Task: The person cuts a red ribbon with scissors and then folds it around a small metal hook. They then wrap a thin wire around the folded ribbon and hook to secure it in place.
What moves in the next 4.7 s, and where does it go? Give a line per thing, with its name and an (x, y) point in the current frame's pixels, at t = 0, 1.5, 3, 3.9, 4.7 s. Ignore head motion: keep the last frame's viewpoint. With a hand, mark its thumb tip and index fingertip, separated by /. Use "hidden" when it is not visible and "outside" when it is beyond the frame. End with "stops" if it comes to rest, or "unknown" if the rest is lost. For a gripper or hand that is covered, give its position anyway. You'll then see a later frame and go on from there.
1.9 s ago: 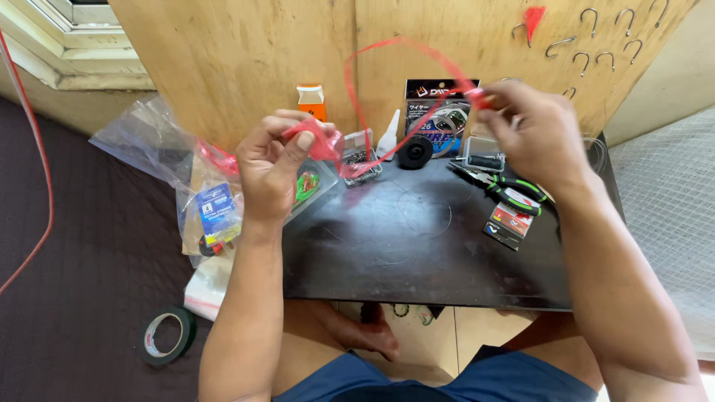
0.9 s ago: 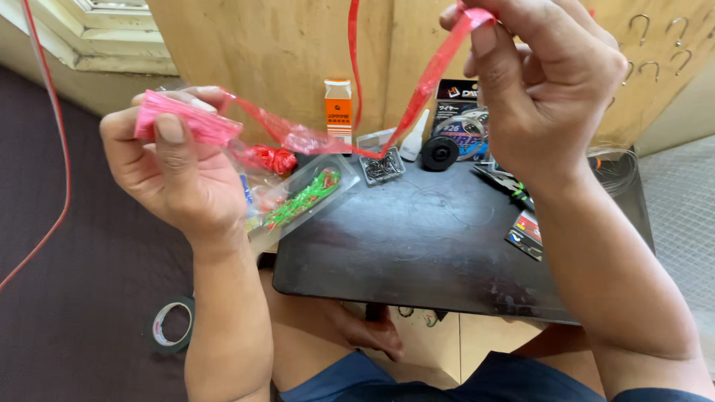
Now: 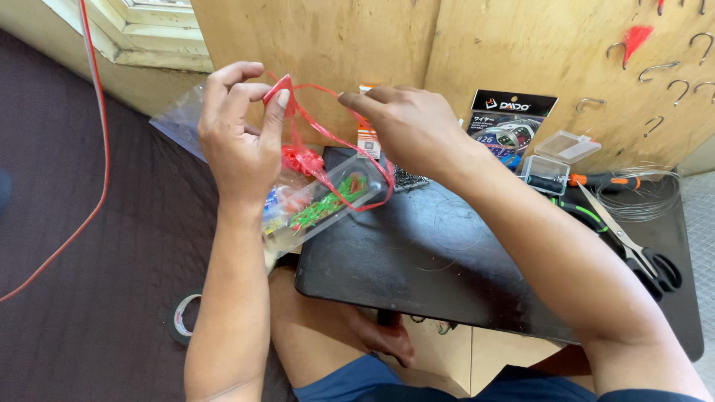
long red ribbon strip: (363, 151) (332, 124) stops
short folded red ribbon piece: (279, 92) (521, 200) (516, 188) (509, 198) (514, 201)
left hand: (285, 88)/(274, 97) (521, 182)/(519, 182) (511, 191)/(503, 192) (516, 177)/(512, 189) (522, 179)/(517, 190)
right hand: (379, 123)/(349, 102) (525, 188)/(527, 177) (523, 189)/(518, 195) (523, 187)/(520, 187) (522, 187)/(516, 186)

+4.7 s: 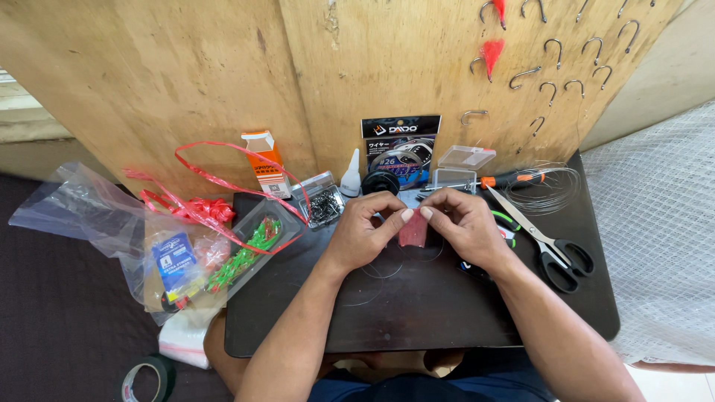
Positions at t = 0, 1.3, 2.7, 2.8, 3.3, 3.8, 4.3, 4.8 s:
left hand: (411, 208)/(410, 219) (412, 216)/(411, 212) (405, 214)/(398, 176) (417, 228)/(409, 181) (406, 216)/(401, 177) (394, 227)/(391, 170) (407, 234)/(413, 187) (398, 226)/(391, 173)
right hand: (423, 208)/(418, 207) (422, 211)/(423, 211) (421, 216)/(428, 221) (423, 214)/(430, 220) (426, 220)/(419, 217) (435, 215)/(432, 218) (412, 237)/(414, 242) (427, 222)/(426, 227)

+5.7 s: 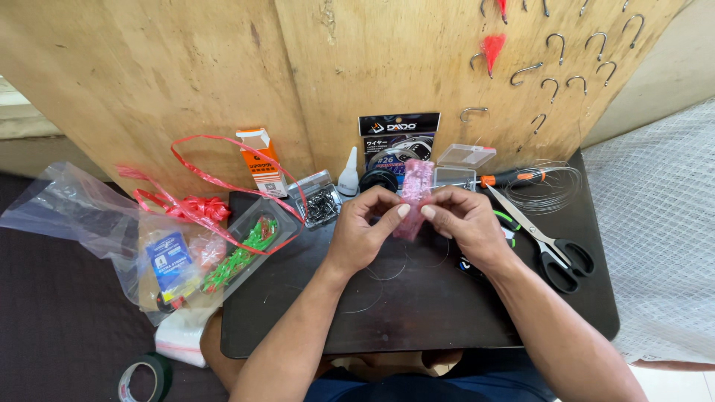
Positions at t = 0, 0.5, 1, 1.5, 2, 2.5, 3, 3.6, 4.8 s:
short folded red ribbon piece: (413, 201) (414, 200) (409, 216) (410, 216) (410, 215) (411, 227) (412, 221) (414, 213) (410, 213)
left hand: (409, 209)/(407, 205) (411, 217)/(416, 190) (411, 214)/(413, 206) (409, 213)/(405, 207) (413, 214)/(406, 201) (409, 210)/(410, 212) (411, 215)/(407, 209) (406, 216)/(404, 210) (399, 214)/(405, 197)
right hand: (427, 209)/(426, 207) (415, 216)/(416, 215) (417, 211)/(417, 207) (411, 216)/(411, 210) (417, 211)/(415, 208) (415, 207)/(414, 204) (419, 205)/(416, 201) (422, 205)/(422, 195) (432, 206)/(429, 203)

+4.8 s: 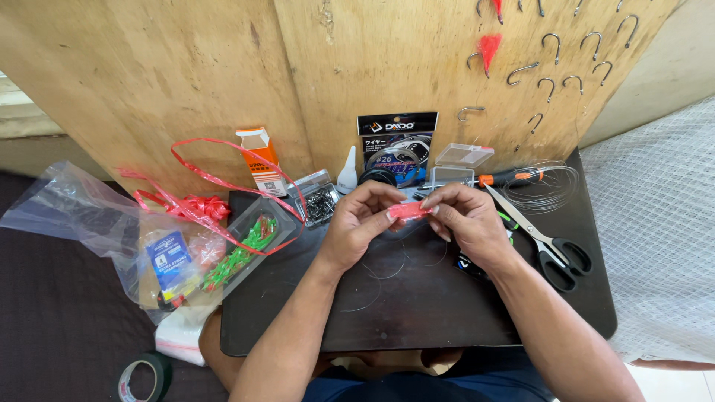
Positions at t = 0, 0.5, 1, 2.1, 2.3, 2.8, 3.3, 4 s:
short folded red ribbon piece: (408, 211) (410, 213) (415, 220) (404, 214) (401, 214) (372, 192) (243, 174) (309, 177)
left hand: (397, 212)/(403, 196) (395, 213)/(402, 212) (396, 223)/(407, 227) (406, 214)/(409, 210) (406, 212)/(405, 211) (368, 192)/(368, 190) (232, 177)/(235, 172) (305, 176)/(304, 174)
right hand: (430, 205)/(427, 202) (430, 208)/(427, 201) (439, 209)/(429, 204) (415, 211)/(415, 216) (416, 212)/(413, 211) (413, 210)/(406, 200) (309, 215)/(320, 210) (353, 187)/(353, 186)

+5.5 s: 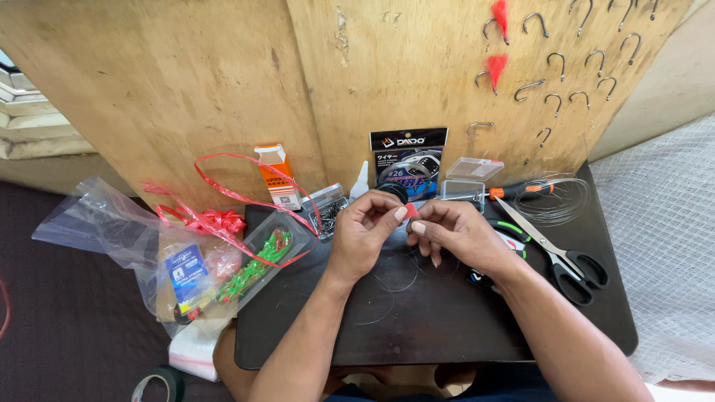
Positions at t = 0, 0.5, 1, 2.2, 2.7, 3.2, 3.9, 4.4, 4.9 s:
small metal fishing hook: (409, 227) (413, 204) (417, 208) stops
right hand: (413, 225)/(408, 228) (422, 206)/(421, 200) (415, 213)/(414, 208) stops

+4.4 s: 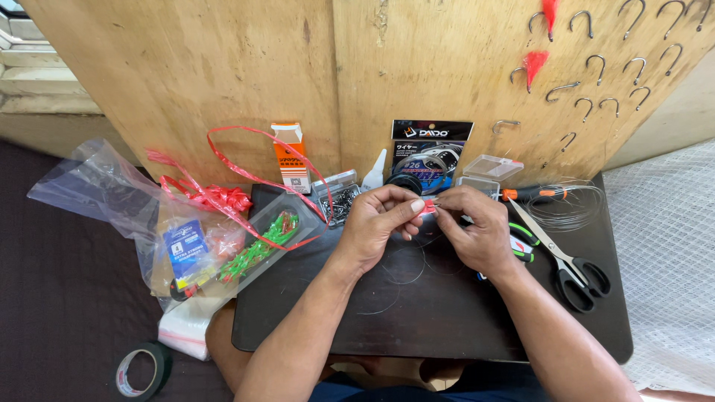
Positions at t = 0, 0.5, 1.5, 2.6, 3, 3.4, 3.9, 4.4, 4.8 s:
short folded red ribbon piece: (428, 207) (427, 206) (429, 208) (427, 207) (425, 206) (420, 207) (411, 205) (420, 203) (427, 201)
right hand: (432, 207)/(432, 206) (431, 206)/(431, 206) (425, 207)/(429, 207) (432, 208)/(433, 188) (429, 209)/(431, 202) stops

